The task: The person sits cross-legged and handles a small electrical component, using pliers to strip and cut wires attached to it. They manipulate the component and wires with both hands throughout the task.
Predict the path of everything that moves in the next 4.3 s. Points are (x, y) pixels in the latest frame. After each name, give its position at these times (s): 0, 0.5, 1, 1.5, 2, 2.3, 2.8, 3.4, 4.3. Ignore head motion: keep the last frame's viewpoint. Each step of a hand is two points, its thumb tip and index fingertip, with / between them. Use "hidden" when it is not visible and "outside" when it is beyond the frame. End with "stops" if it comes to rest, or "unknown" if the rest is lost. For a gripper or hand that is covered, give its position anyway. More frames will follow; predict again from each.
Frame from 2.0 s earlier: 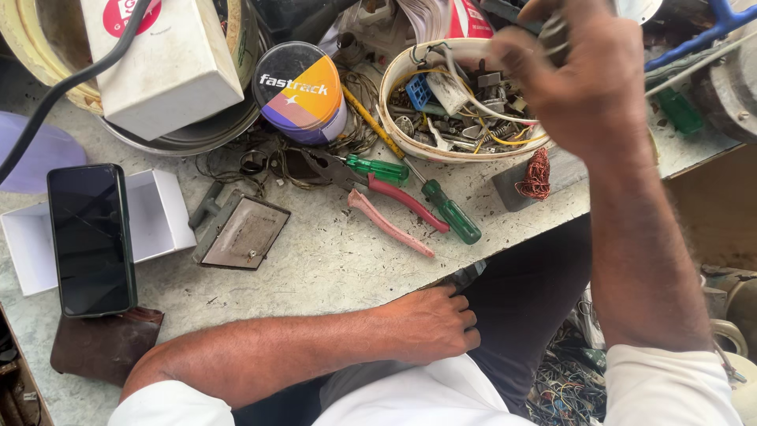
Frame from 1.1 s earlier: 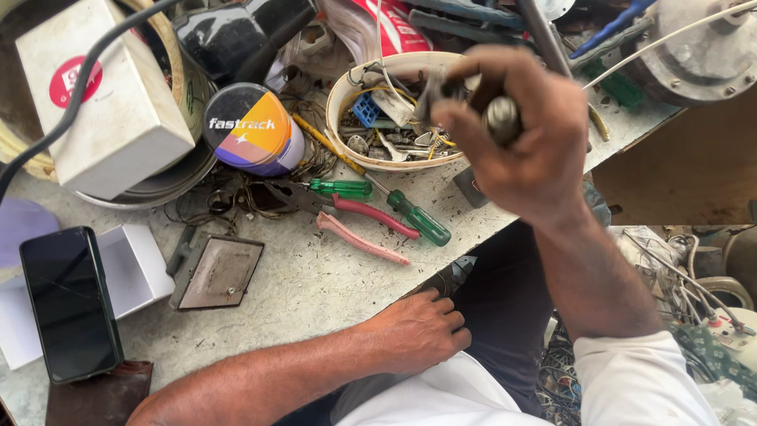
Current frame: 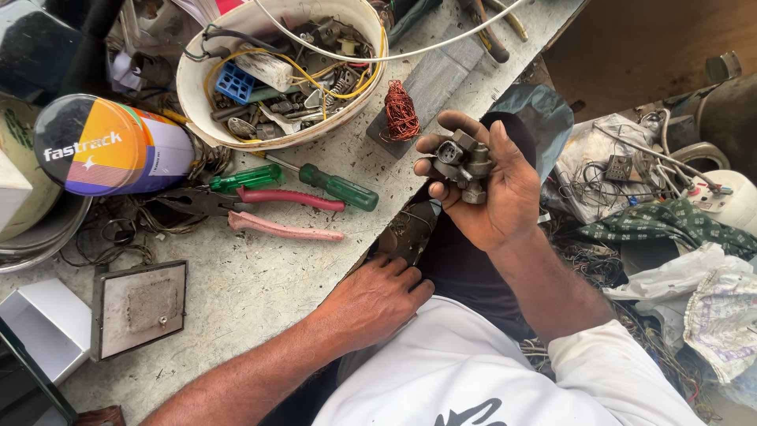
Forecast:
metal valve fittings: (462, 164) (469, 171) (455, 202) (426, 244) (426, 243) (426, 244) (424, 243) (419, 239) (505, 172)
left hand: (410, 299)/(414, 291) (410, 301)/(416, 292) (426, 275)/(420, 257) (413, 259)/(400, 226) (405, 269)/(408, 235) (405, 264)/(402, 226) (416, 268)/(402, 226) (410, 262)/(398, 233) (403, 260)/(397, 243)
right hand: (505, 124)/(446, 118) (499, 147)/(452, 126) (484, 199)/(430, 153) (459, 244)/(402, 206) (445, 256)/(424, 225) (431, 263)/(430, 230) (427, 260)/(427, 223) (429, 249)/(422, 222) (526, 180)/(515, 154)

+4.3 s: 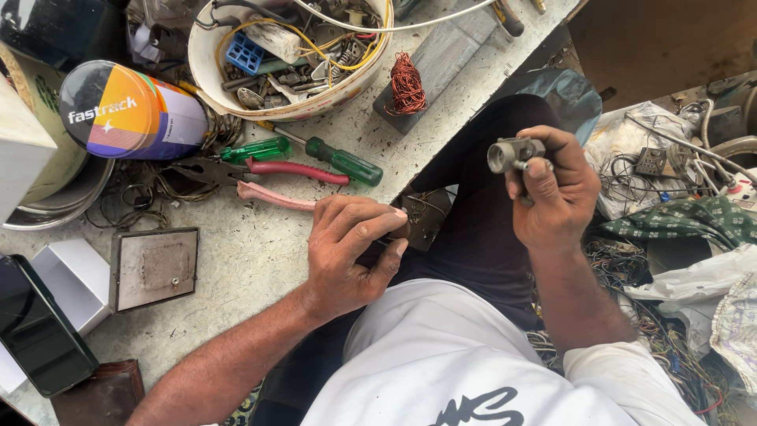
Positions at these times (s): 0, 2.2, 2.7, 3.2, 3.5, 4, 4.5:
metal valve fittings: (517, 157) hidden hidden (717, 124) (608, 72) hidden hidden
left hand: (408, 242)/(403, 223) (399, 248)/(374, 267) (416, 252)/(382, 273) (419, 256)/(384, 276) (412, 259)/(380, 279) (407, 263)/(380, 281) (401, 265)/(374, 280)

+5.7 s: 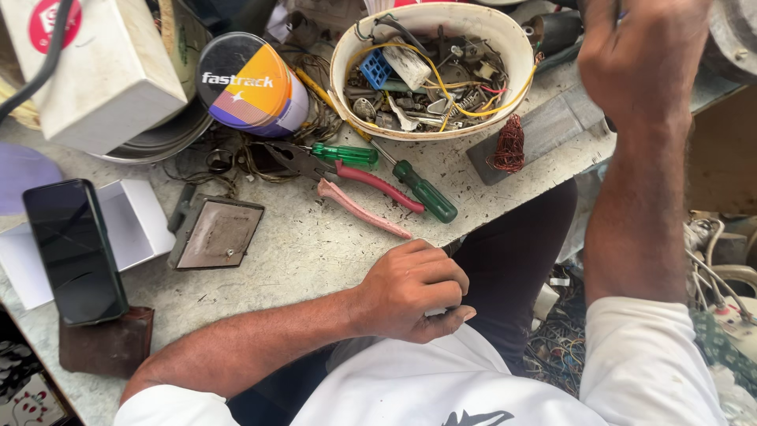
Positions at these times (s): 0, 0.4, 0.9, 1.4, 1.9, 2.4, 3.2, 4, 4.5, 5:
small electrical component with black wires: (405, 33) (405, 33) (405, 33) (405, 33) (447, 74) (459, 89) (459, 72) (360, 174) (334, 188) (358, 176)
left hand: (473, 312)/(445, 308) (408, 189)/(403, 128) (415, 205)/(404, 154) (414, 205)/(405, 157) (413, 205)/(401, 157) (411, 203)/(400, 157) (414, 207)/(399, 159) (372, 213)/(351, 154) (363, 200)/(316, 150) (383, 204)/(348, 152)
right hand: (601, 1)/outside (545, 78)/(537, 62) (429, 84)/(431, 54) (438, 99)/(438, 74) (463, 84)/(453, 48) (451, 112)/(462, 66) (451, 99)/(479, 61) (365, 194)/(397, 154) (360, 213)/(394, 165) (380, 170)/(415, 136)

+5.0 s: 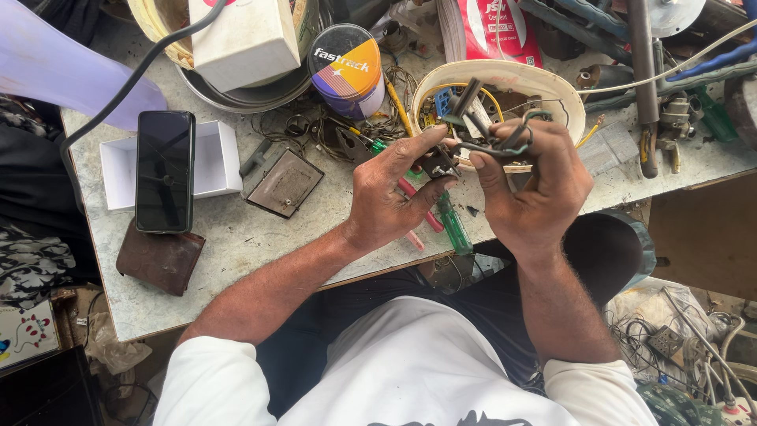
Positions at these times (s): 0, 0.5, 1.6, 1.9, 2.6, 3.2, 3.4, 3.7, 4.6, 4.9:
small electrical component with black wires: (447, 154) (445, 158) (435, 153) (436, 155) (395, 124) (385, 168) (387, 171) (384, 170) (405, 169) (426, 175)
pliers with pink and red handles: (414, 207) (414, 207) (414, 207) (414, 207) (414, 207) (405, 202) (408, 206) (416, 207) (521, 295) (490, 258)
left hand: (453, 189)/(443, 132) (457, 203)/(445, 140) (453, 198)/(425, 145) (469, 188)/(434, 137) (411, 132)/(400, 110) (395, 188)/(410, 156) (396, 188)/(414, 158) (389, 188)/(413, 159) (408, 188)/(417, 161) (417, 182)/(445, 174)
right hand: (471, 152)/(511, 128) (471, 190)/(442, 160) outside (725, 299)/(742, 303) (501, 289)/(551, 276) (401, 205)/(422, 171) (404, 211)/(426, 182) (430, 237)/(451, 211) (490, 325)/(489, 291) (472, 296)/(467, 262)

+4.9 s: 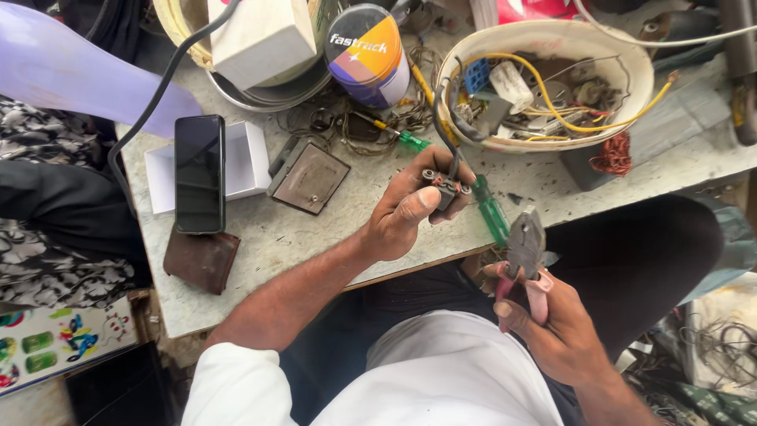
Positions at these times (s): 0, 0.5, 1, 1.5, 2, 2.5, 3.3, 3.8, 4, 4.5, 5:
small electrical component with black wires: (445, 183) (458, 204) (463, 220) (486, 224) (494, 227) (495, 199) (497, 271) (499, 326) (496, 322) (492, 311) (486, 316)
pliers with pink and red handles: (524, 266) (512, 261) (509, 261) (526, 272) (571, 254) hidden hidden hidden (596, 268) (579, 281) (574, 284)
left hand: (432, 193)/(467, 181) (442, 213)/(484, 184) (452, 231)/(497, 200) (468, 237)/(508, 201) (488, 260)/(513, 218) (506, 218)/(499, 185) (537, 245)/(530, 225) (509, 357)/(529, 341) (492, 337)/(522, 302) (491, 331)/(506, 283) (469, 330)/(500, 284)
right hand: (501, 308)/(497, 272) (494, 299)/(492, 273) (501, 297)/(505, 257) (516, 305)/(527, 258) (548, 293)/(580, 268) (579, 257)/(597, 248) (566, 278)/(573, 265) (558, 295)/(543, 288) (561, 296)/(541, 292) (561, 296)/(536, 296) (558, 297)/(530, 301)

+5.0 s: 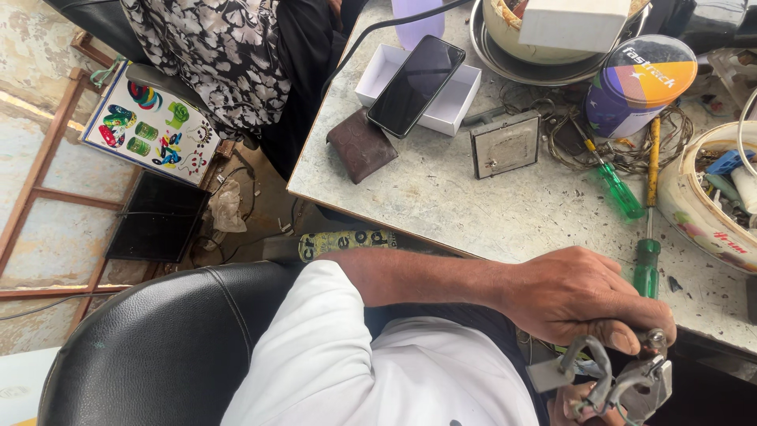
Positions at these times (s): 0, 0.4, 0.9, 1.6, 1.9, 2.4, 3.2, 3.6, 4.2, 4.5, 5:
small electrical component with black wires: (639, 355) (620, 345) (608, 346) (614, 315) (629, 306) (592, 305) (585, 314) (595, 308) (629, 284) (632, 267) (626, 252)
pliers with pink and red handles: (639, 399) (628, 391) (613, 397) (595, 380) (605, 369) (584, 370) (574, 364) (586, 373) (611, 363) (642, 371) (615, 364)
left hand: (625, 354)/(664, 339) (625, 359)/(645, 323) (619, 360)/(622, 323) (623, 332)/(673, 314) (625, 328)/(650, 298) (599, 366)/(606, 305) (589, 373)/(601, 302) (589, 353)/(593, 305) (630, 285)/(630, 283) (625, 271)/(631, 271) (622, 259)/(625, 258)
right hand: (619, 397)/(586, 381) (608, 391)/(586, 372) (564, 404)/(573, 395) (562, 401)/(576, 393) (565, 402)/(582, 393) (556, 387)/(571, 384) (574, 388)/(582, 356) outside/(555, 391) outside/(580, 368) outside/(584, 374) outside/(557, 371)

